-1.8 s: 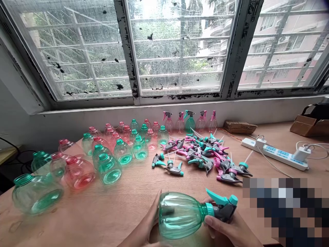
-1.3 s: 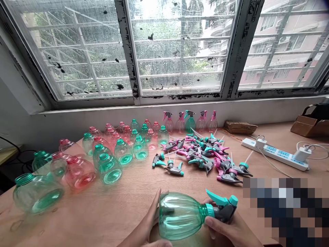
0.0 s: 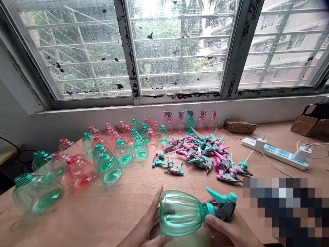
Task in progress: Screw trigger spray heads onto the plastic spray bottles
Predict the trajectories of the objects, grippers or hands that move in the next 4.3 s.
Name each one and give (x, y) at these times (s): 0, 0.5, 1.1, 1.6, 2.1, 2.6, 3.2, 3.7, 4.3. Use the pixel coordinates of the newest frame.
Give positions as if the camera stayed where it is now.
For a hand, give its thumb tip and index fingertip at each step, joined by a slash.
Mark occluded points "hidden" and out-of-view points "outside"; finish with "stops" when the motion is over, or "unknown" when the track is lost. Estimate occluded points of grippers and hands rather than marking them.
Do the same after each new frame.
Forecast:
left hand: (171, 236)/(161, 187) (171, 240)/(161, 188) (172, 245)/(160, 187) (171, 245)/(161, 188) (172, 242)/(162, 188) (170, 244)/(162, 189) (170, 244)/(163, 188) stops

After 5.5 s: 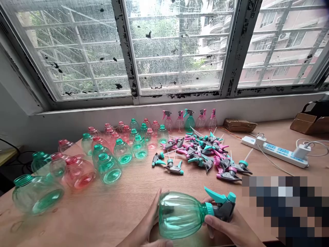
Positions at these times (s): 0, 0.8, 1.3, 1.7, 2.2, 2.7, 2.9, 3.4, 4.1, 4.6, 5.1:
left hand: (170, 245)/(160, 189) (171, 240)/(162, 190) (169, 232)/(159, 186) (171, 239)/(159, 187) (170, 238)/(160, 187) (171, 238)/(160, 187) (168, 240)/(160, 188) (168, 237)/(160, 188) (165, 231)/(164, 190) (168, 238)/(163, 190) (167, 238)/(163, 189)
right hand: (207, 214)/(202, 210) (207, 216)/(203, 205) (204, 216)/(201, 211) (207, 216)/(203, 209) (207, 216)/(202, 209) (208, 216)/(202, 208) (207, 217)/(202, 205) (207, 217)/(203, 207) (208, 213)/(204, 208) (207, 216)/(203, 210) (204, 224)/(202, 216)

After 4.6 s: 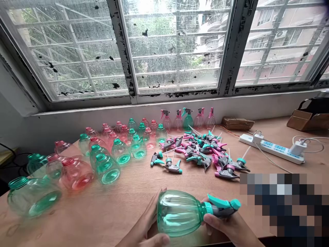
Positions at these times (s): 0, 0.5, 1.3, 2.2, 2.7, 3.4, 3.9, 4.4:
green spray bottle with teal trigger head: (182, 213) (180, 214) (180, 216) (213, 147) (221, 128) (215, 130) (211, 130) (202, 125)
left hand: (166, 237)/(162, 190) (165, 237)/(161, 189) (170, 245)/(162, 191) (171, 232)/(169, 191) (171, 238)/(175, 203) (174, 241)/(177, 205) stops
right hand: (205, 214)/(202, 208) (202, 222)/(201, 214) (203, 221)/(198, 204) unknown

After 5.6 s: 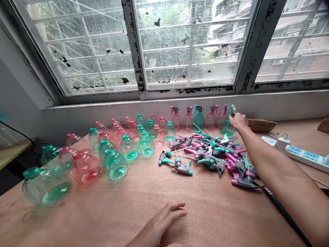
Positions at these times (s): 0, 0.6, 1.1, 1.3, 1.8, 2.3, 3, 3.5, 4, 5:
green plastic bottle: (146, 145) (146, 145) (146, 145) (144, 149) (174, 208) (171, 201) (165, 192) (164, 190) (165, 192) (177, 204)
grey and teal trigger spray head: (182, 169) (182, 169) (182, 169) (182, 169) (182, 169) (185, 177) (235, 212) (262, 212) (258, 205) (221, 216)
left hand: outside/(190, 215) outside/(191, 215) outside/(191, 219) outside/(178, 198) (166, 230)/(165, 185) (167, 212)/(164, 187) (168, 199)/(158, 181) (165, 200)/(158, 184) (165, 200)/(159, 184) (180, 230)/(159, 180)
right hand: (229, 120)/(231, 118) (206, 130)/(205, 128) (142, 147)/(137, 137) (149, 150)/(140, 146) (216, 205)/(200, 169) (196, 193)/(184, 180) (247, 222)/(228, 213) (274, 207)/(250, 205) (276, 200)/(250, 200) (207, 220)/(207, 210)

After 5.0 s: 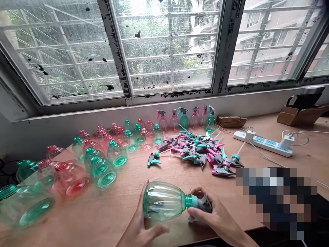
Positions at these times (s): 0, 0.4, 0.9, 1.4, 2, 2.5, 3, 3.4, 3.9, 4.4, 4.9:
green plastic bottle: (164, 201) (170, 202) (167, 203) (168, 204) (168, 204) (169, 205) (169, 206) (170, 212) stops
left hand: (166, 222)/(148, 181) (164, 218)/(153, 183) (164, 217)/(153, 182) (163, 222)/(152, 184) (163, 224)/(150, 183) (162, 226)/(150, 183) (155, 225)/(154, 185) (158, 235)/(151, 185) (159, 236)/(152, 185) (159, 233)/(151, 185) (159, 230)/(152, 185)
right hand: (188, 208)/(190, 200) (193, 200)/(194, 199) (191, 206)/(193, 205) (190, 208)/(191, 204) (190, 207)/(190, 204) (191, 207)/(190, 203) (192, 208)/(192, 202) (195, 213)/(195, 209) stops

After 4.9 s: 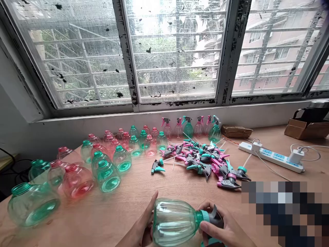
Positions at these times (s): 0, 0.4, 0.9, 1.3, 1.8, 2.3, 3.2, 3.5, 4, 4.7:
left hand: (163, 240)/(157, 193) (162, 246)/(156, 194) outside/(157, 194) outside/(157, 193) outside/(157, 195) outside/(158, 196) outside/(156, 193) (163, 242)/(158, 193) (163, 246)/(158, 193) outside/(158, 194)

